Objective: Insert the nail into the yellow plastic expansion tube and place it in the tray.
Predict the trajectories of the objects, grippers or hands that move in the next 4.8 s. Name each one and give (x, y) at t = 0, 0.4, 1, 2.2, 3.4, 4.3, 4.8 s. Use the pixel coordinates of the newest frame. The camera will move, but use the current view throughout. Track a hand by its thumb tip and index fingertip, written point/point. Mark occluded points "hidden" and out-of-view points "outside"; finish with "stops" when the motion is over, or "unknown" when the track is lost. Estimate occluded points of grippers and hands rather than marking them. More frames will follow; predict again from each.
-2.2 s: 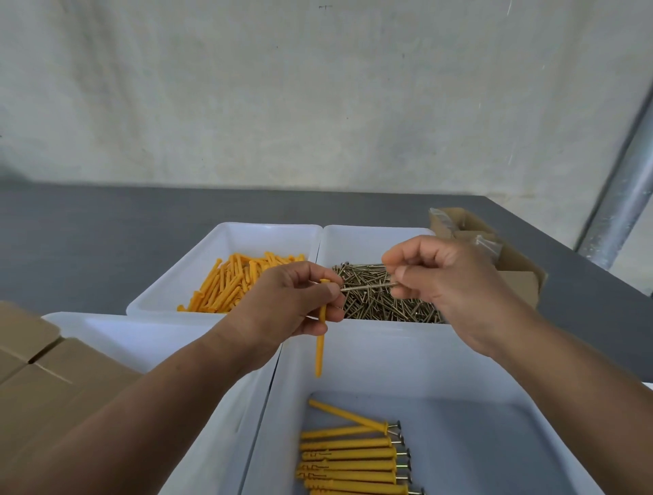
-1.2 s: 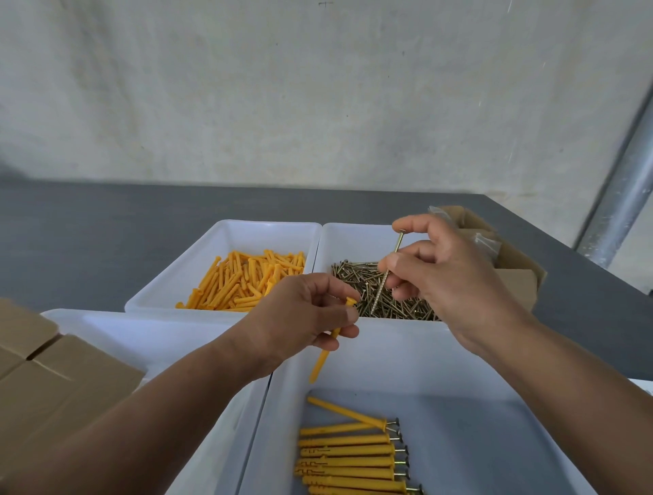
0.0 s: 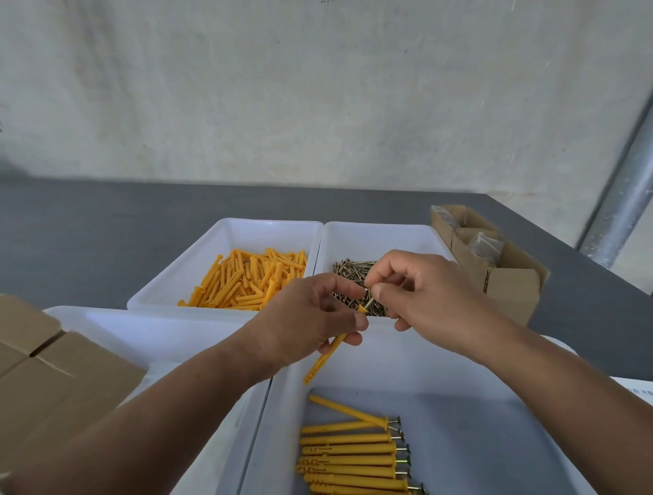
yellow plastic expansion tube: (334, 345) (330, 364) (348, 406) outside outside stops
left hand: (366, 315)/(366, 297) (371, 335)/(371, 315) (350, 363)/(365, 360) (265, 285)/(282, 265) (275, 265)/(275, 261) (364, 325)/(367, 321) (362, 329)/(365, 316)
right hand: (371, 281)/(363, 287) (366, 327)/(358, 326) (399, 404)/(386, 411) (360, 494)/(377, 478) (383, 295)/(402, 307) (386, 304)/(406, 331) (393, 277)/(387, 272)

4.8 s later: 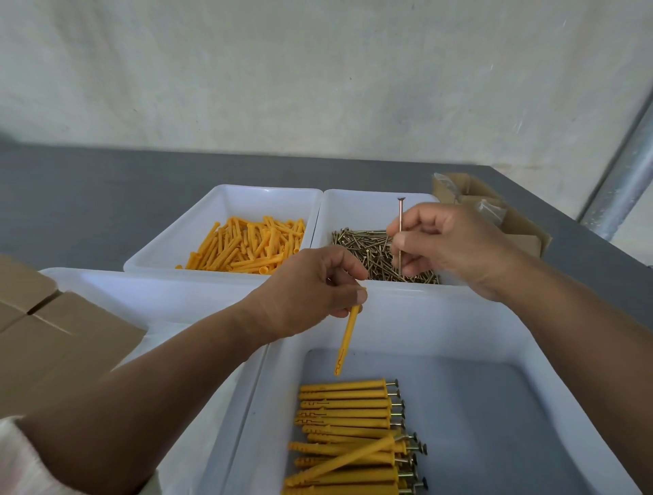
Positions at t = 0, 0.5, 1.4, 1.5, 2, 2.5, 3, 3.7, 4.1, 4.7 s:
yellow plastic expansion tube: (348, 333) (349, 332) (343, 325) (338, 324) (345, 367) (339, 435) stops
metal nail: (401, 237) (378, 246) (364, 278) (364, 283) hidden hidden hidden hidden hidden hidden
left hand: (361, 291)/(364, 278) (364, 293)/(360, 272) (364, 284)/(360, 259) (363, 287)/(359, 259) (353, 276)/(357, 256) (269, 239)/(272, 225) (268, 251)/(266, 243) (274, 252)/(257, 270) (272, 256)/(274, 274) (283, 248)/(291, 244)
right hand: (393, 240)/(387, 235) (368, 242)/(375, 205) (361, 261)/(351, 267) (364, 270)/(348, 280) (385, 362)/(381, 355) (385, 424)/(376, 415) (366, 250)/(395, 273) (376, 259)/(395, 281) (376, 261)/(399, 290) (380, 270)/(401, 286)

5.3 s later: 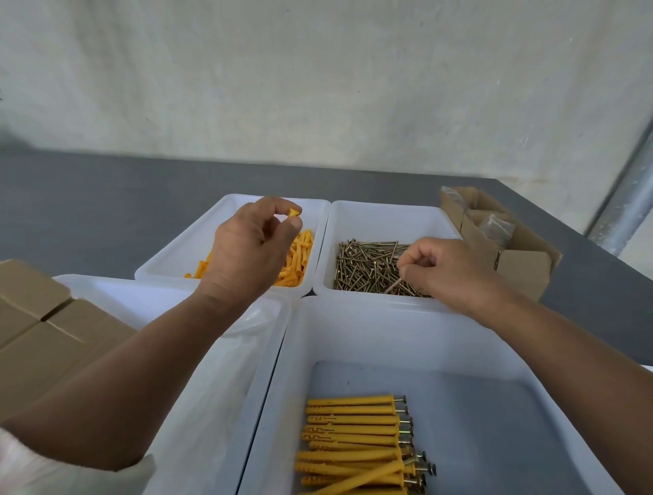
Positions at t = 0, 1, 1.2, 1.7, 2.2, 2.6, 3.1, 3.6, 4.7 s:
yellow plastic expansion tube: (292, 214) (333, 265) (336, 266) (343, 271) (353, 300) (354, 384) (351, 441) stops
metal nail: (398, 282) (376, 249) (378, 249) (368, 265) (367, 300) hidden hidden hidden hidden
left hand: (292, 215)/(300, 213) (341, 268)/(346, 262) (343, 269)/(348, 262) (350, 275)/(354, 269) (360, 304)/(365, 264) (325, 258)/(331, 249) (290, 262)/(289, 262) (293, 263)/(290, 274) (288, 264)/(282, 280)
right hand: (398, 269)/(397, 271) (408, 234)/(405, 233) (406, 235)/(406, 234) (376, 260)/(376, 257) (360, 300)/(343, 297) (408, 385)/(393, 383) (411, 435)/(391, 429) (371, 290)/(391, 305) (407, 286)/(400, 292)

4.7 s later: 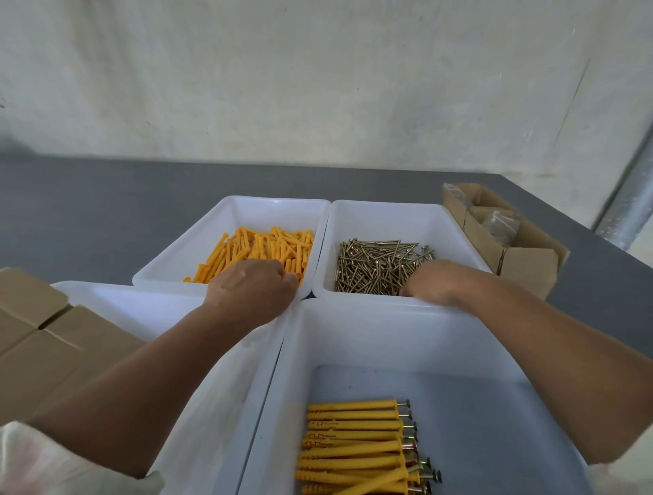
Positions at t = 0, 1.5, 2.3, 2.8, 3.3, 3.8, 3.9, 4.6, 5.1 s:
yellow plastic expansion tube: hidden (317, 256) (330, 269) (349, 278) (351, 377) (351, 425) (350, 429) (352, 435) (352, 435)
metal nail: hidden (413, 283) (367, 306) (373, 304) hidden hidden hidden hidden hidden
left hand: (287, 267)/(281, 283) (298, 227)/(305, 230) (310, 240)/(315, 244) (345, 260)/(347, 262) (318, 257)/(319, 260) (302, 263)/(289, 277) (305, 264)/(285, 291) (285, 266)/(278, 292) (283, 271)/(280, 294)
right hand: (409, 286)/(403, 293) (403, 268)/(384, 230) (368, 311)/(354, 309) (365, 300)/(359, 308) (376, 378)/(380, 392) (367, 424)/(362, 417) (363, 426)/(361, 419) (376, 289)/(374, 304) (393, 285)/(401, 291)

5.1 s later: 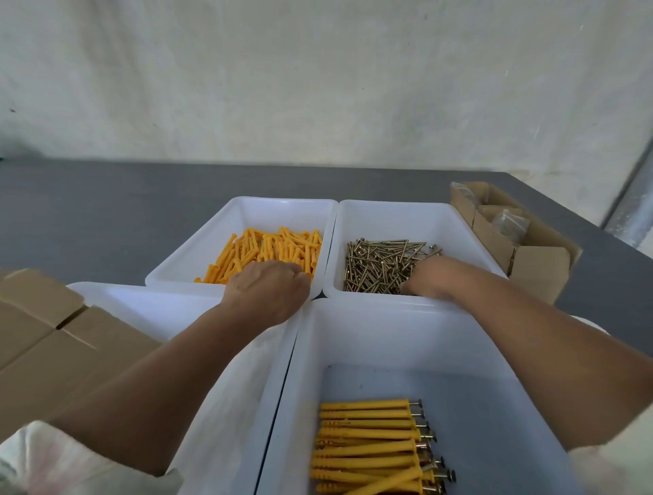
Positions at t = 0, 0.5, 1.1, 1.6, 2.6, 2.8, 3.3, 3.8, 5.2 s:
yellow plastic expansion tube: hidden hidden hidden hidden (346, 302) (346, 305) (346, 311) (344, 320) (367, 436)
metal nail: hidden hidden hidden (412, 252) (401, 241) (400, 246) (391, 259) (381, 280) hidden
left hand: (294, 271)/(291, 294) (296, 266)/(294, 284) (299, 282)/(305, 281) (308, 266)/(311, 267) (364, 271)/(370, 264) (367, 275)/(373, 268) (373, 278)/(375, 270) (376, 288)/(372, 269) (310, 264)/(289, 296)
right hand: (403, 285)/(410, 290) (402, 283)/(402, 288) (420, 266)/(391, 257) (417, 252)/(400, 237) (432, 206)/(429, 200) (427, 213)/(424, 205) (400, 236)/(395, 239) (387, 275)/(355, 277) (383, 299)/(399, 311)

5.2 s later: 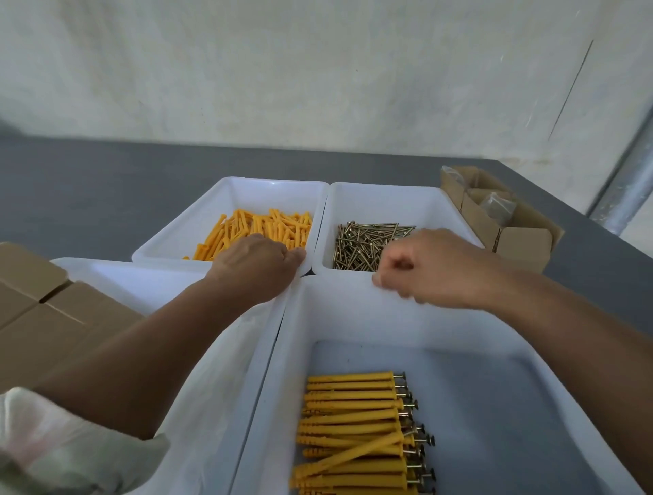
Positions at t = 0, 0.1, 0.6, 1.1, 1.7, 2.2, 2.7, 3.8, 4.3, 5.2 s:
yellow plastic expansion tube: hidden hidden hidden hidden (271, 219) (318, 226) (321, 231) (345, 261) (349, 378) (351, 401)
metal nail: hidden hidden hidden (377, 249) (400, 227) (408, 224) (369, 245) hidden hidden hidden
left hand: (299, 243)/(278, 274) (300, 242)/(282, 272) (300, 242)/(274, 276) (283, 238)/(281, 236) (276, 217)/(271, 219) (280, 202)/(285, 228) (285, 201)/(290, 230) (343, 237)/(337, 253) (286, 232)/(290, 238) (289, 242)/(268, 269)
right hand: (369, 275)/(385, 287) (382, 244)/(404, 266) (359, 254)/(365, 276) (383, 248)/(374, 248) (397, 227)/(390, 228) (404, 197)/(389, 194) (369, 248)/(359, 255) (361, 266)/(364, 283) (375, 370)/(374, 378) (354, 304)/(372, 313)

